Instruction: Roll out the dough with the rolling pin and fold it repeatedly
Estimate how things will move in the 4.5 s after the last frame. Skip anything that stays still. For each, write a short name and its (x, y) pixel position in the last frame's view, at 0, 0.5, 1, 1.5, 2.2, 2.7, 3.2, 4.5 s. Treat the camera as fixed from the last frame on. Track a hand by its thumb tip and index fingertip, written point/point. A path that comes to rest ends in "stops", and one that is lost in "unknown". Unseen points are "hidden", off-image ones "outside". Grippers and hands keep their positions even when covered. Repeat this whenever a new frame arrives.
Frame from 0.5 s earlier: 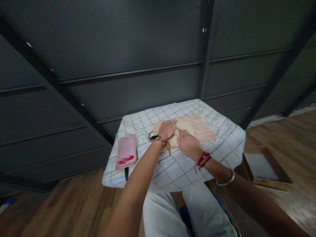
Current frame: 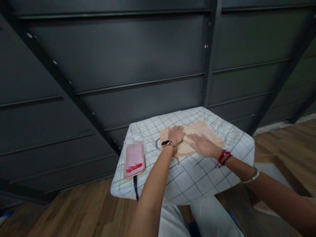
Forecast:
wooden rolling pin: (188, 140) (186, 141) (181, 141) (187, 139) (177, 140) (186, 137) (185, 134) (186, 137)
left hand: (183, 131)/(184, 129) (181, 132)/(182, 127) (175, 134)/(177, 130) (181, 130)/(183, 130) (174, 134)/(176, 132) (183, 128)/(180, 125) (181, 126)/(179, 124) (181, 133)/(179, 129)
right hand: (191, 144)/(187, 136) (188, 146)/(186, 138) (183, 153)/(181, 140) (191, 140)/(187, 138) (183, 156)/(178, 142) (190, 142)/(188, 133) (189, 130)/(185, 130) (191, 135)/(186, 133)

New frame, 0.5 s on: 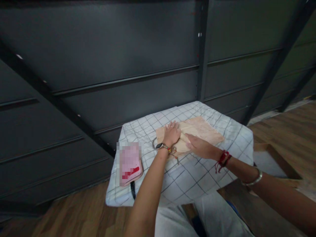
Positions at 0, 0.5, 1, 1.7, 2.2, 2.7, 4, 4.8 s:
wooden rolling pin: (184, 138) (179, 139) (185, 136) (175, 138) (184, 134) (182, 131) (184, 134) (179, 129)
left hand: (179, 129)/(179, 124) (172, 132)/(174, 128) (179, 127)/(180, 127) (171, 132)/(173, 130) (180, 125)/(177, 122) (178, 123)/(176, 121) (179, 131)/(176, 126) unknown
right hand: (187, 144)/(184, 136) (182, 152)/(180, 138) (190, 138)/(186, 135) (182, 155)/(177, 140) (189, 139)/(186, 130) (187, 127)/(183, 127) (189, 132)/(184, 130) (181, 118)/(178, 116)

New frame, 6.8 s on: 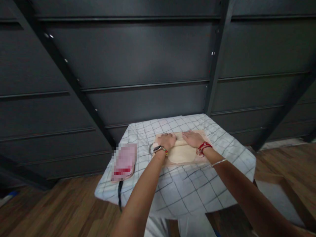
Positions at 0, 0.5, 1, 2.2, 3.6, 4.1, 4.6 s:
wooden rolling pin: (181, 143) (180, 153) (171, 158) (169, 155) (168, 157) (170, 148) (169, 150)
left hand: (174, 135)/(172, 138) (173, 155)/(173, 149) (160, 152)/(158, 146) (161, 149)/(160, 149) (161, 154)/(161, 148) (161, 138)/(161, 136) (163, 142)/(165, 138)
right hand: (183, 136)/(182, 135) (188, 157)/(185, 149) (179, 158)/(175, 154) (173, 148)/(173, 142) (173, 157)/(171, 150) unknown

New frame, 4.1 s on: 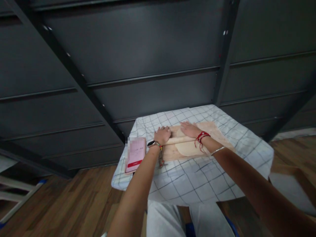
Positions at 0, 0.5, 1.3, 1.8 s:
wooden rolling pin: (178, 140) (178, 142) (178, 150) (180, 145)
left hand: (169, 130)/(169, 128) (172, 135)/(173, 130) (170, 143)/(172, 138) (172, 139)/(172, 134)

